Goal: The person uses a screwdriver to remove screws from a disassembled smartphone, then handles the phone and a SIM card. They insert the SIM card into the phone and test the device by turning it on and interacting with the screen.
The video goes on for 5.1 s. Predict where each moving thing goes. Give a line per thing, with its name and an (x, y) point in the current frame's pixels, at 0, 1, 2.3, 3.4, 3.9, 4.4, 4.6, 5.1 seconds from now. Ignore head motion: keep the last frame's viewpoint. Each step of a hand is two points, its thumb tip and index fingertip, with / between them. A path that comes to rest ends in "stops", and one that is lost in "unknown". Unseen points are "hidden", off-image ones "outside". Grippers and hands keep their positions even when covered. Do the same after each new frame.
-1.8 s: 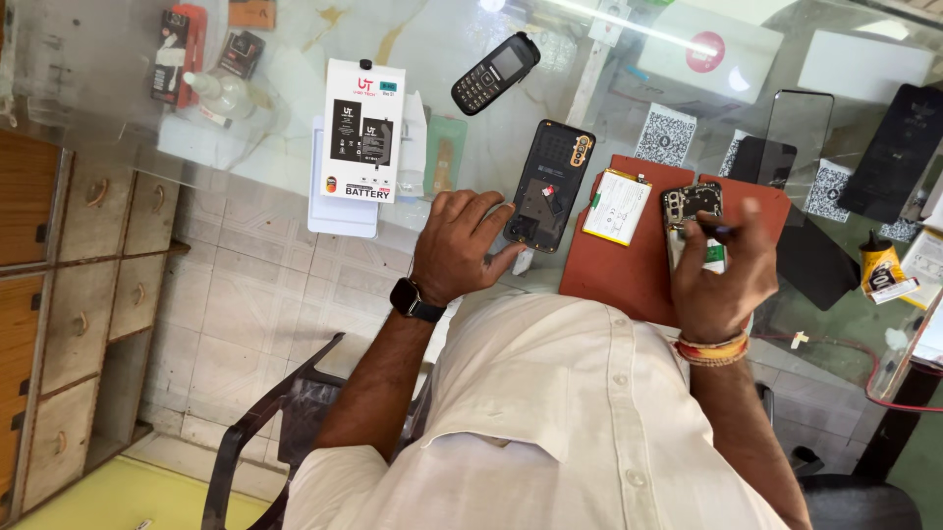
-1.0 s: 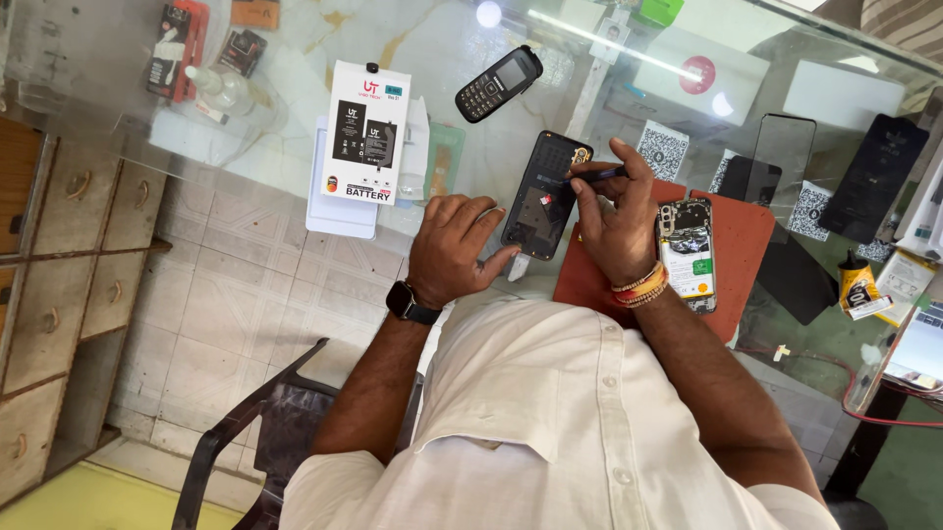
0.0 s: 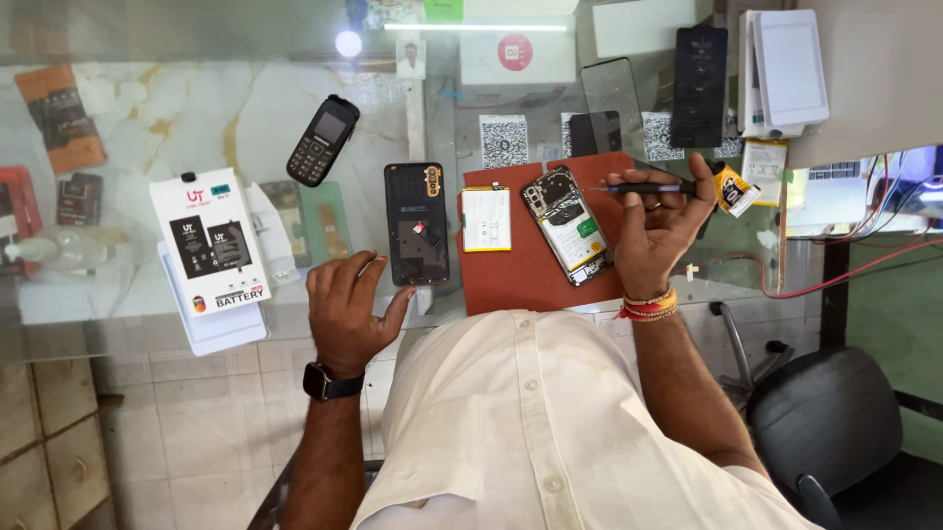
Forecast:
black and purple precision screwdriver: (642, 188) (617, 197) (585, 184) (589, 170) (584, 168) (584, 163) stops
left hand: (410, 287)/(381, 261) (557, 286)/(549, 234) (558, 284)/(554, 226) (673, 502)/(775, 452) unknown
right hand: (630, 193)/(693, 158) (606, 201)/(662, 163) (596, 186)/(602, 139) (579, 163)/(594, 133) (591, 168)/(598, 140) (585, 165)/(590, 139) (583, 161)/(594, 131) (581, 160)/(589, 127)

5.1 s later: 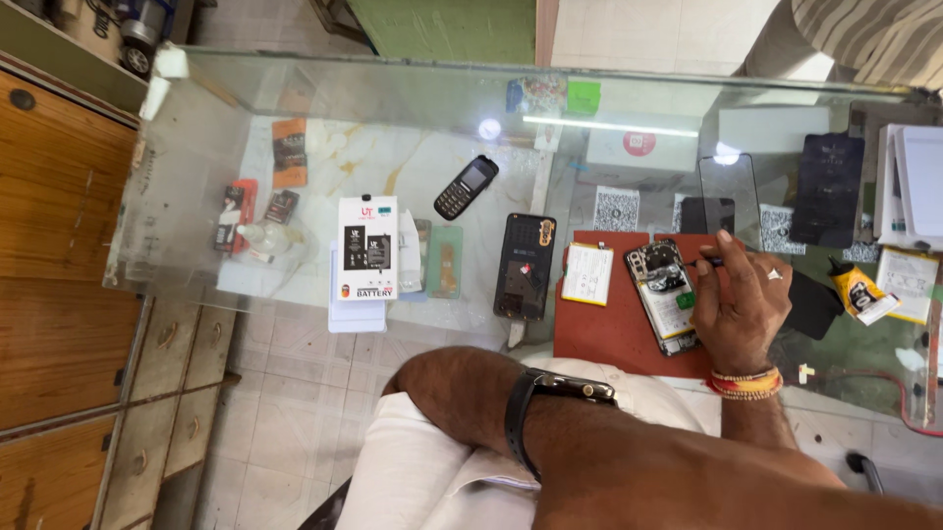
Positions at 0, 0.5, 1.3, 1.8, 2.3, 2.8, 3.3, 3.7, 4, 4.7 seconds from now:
black and purple precision screwdriver: (709, 261) (710, 261) (713, 261) (711, 262) (712, 266) (639, 273) (539, 280) (536, 281) (537, 281) (748, 271)
left hand: outside (556, 427)/(700, 274) (480, 294)/(455, 270) (482, 296)/(458, 272) (481, 294)/(458, 274) (486, 300)/(465, 279) (464, 294)/(457, 283) (462, 293)/(455, 282) (461, 292)/(454, 282) (471, 285)/(465, 276)
right hand: (705, 261)/(719, 233) (707, 262)/(729, 237) (709, 258)/(738, 223) (695, 261)/(730, 231) (704, 257)/(740, 235) (629, 276)/(667, 247) (533, 288)/(539, 255) (531, 289)/(534, 257) (532, 287)/(536, 254) (728, 268)/(798, 246)

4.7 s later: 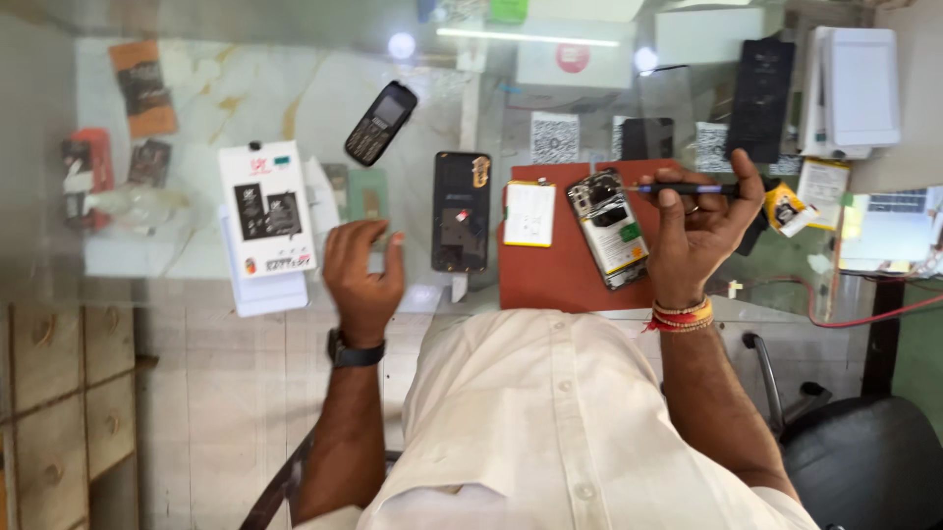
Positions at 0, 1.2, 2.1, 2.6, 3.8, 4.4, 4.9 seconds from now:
black and purple precision screwdriver: (682, 188) (677, 181) (671, 177) (668, 177) (633, 173) (631, 164) (630, 162)
right hand: (663, 187)/(731, 158) (662, 183)/(722, 151) (650, 178)/(703, 142) (647, 179)/(699, 141) (626, 177)/(644, 133) (619, 168)/(637, 127) (625, 168)/(636, 133)

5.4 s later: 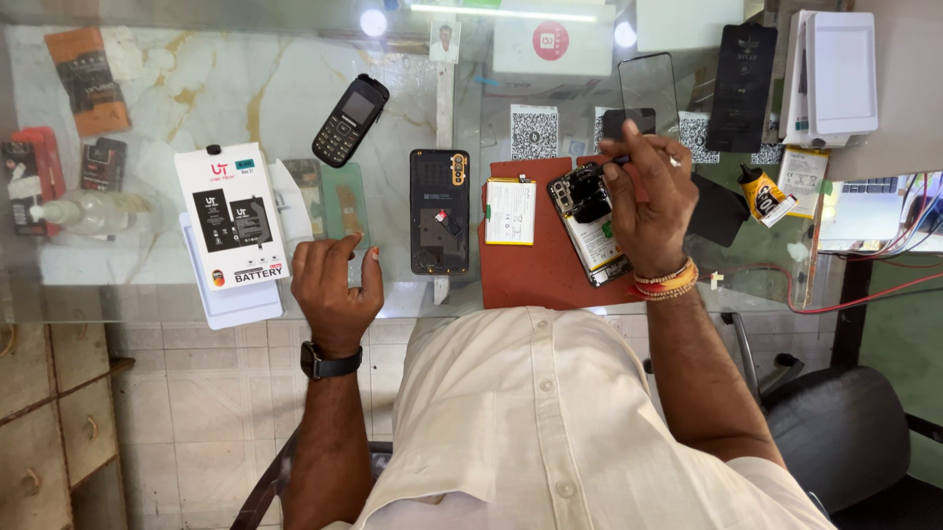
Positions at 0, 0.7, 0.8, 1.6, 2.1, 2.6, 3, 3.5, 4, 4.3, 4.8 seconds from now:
black and purple precision screwdriver: (619, 159) (643, 151) (638, 154) (454, 210) (454, 208) (614, 178) (625, 186) (620, 182) (619, 182) (619, 182) (584, 194)
right hand: (605, 161)/(625, 123) (610, 155)/(669, 108) (603, 162)/(669, 119) (449, 213)/(451, 179) (451, 212)/(454, 177) (576, 187)/(641, 148) (604, 189)/(668, 154) (595, 182)/(656, 145) (592, 182)/(654, 143) (594, 182)/(654, 146) (574, 191)/(591, 158)

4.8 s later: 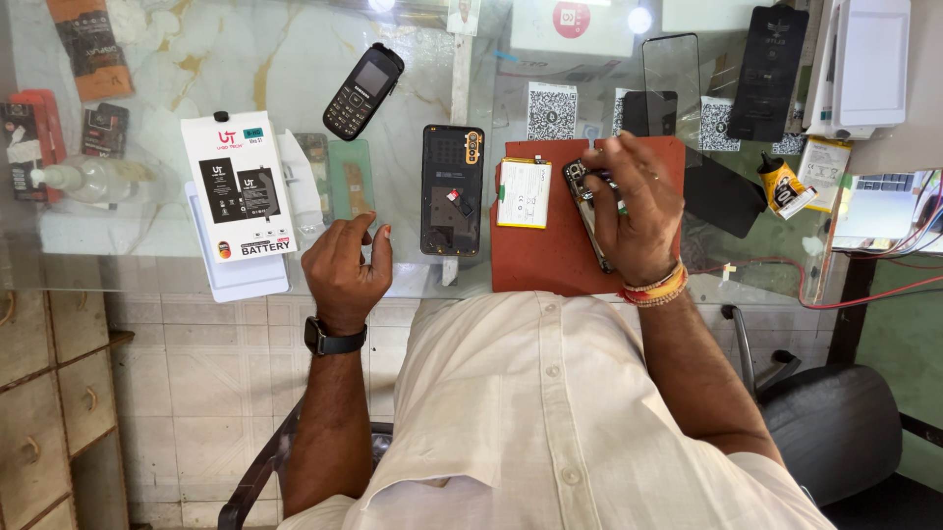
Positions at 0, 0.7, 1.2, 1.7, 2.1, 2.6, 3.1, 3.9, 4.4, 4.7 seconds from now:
black and purple precision screwdriver: (603, 175) (606, 175) (597, 172) (605, 168) (598, 168) (592, 172) (594, 166) (471, 186) (452, 188) (457, 181)
right hand: (591, 173)/(612, 138) (586, 172)/(611, 130) (575, 170)/(601, 128) (592, 165)/(608, 122) (581, 170)/(604, 130) (586, 172)/(599, 136) (575, 167)/(607, 118) (464, 195)/(472, 152) (447, 195)/(447, 158) (453, 188)/(461, 149)

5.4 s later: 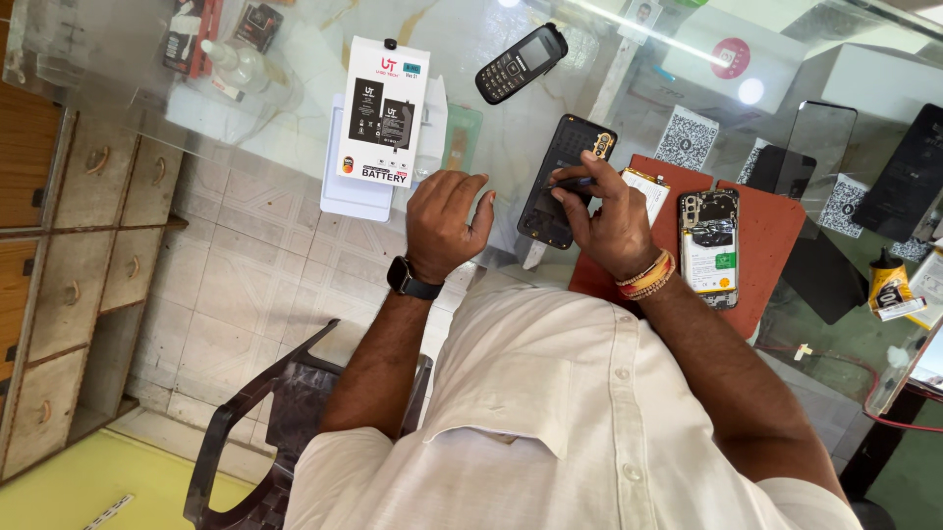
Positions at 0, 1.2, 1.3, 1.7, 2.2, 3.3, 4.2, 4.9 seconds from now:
black and purple precision screwdriver: (575, 181) (794, 214) (794, 210) (789, 207) (790, 206) (777, 196) (778, 193) (769, 192)
right hand: (561, 188)/(587, 152) (767, 206)/(857, 195) (768, 202)/(857, 189) (771, 198)/(858, 186) (769, 198)/(857, 188) (760, 184)/(811, 154) (759, 187)/(831, 150) (760, 186)/(812, 156)

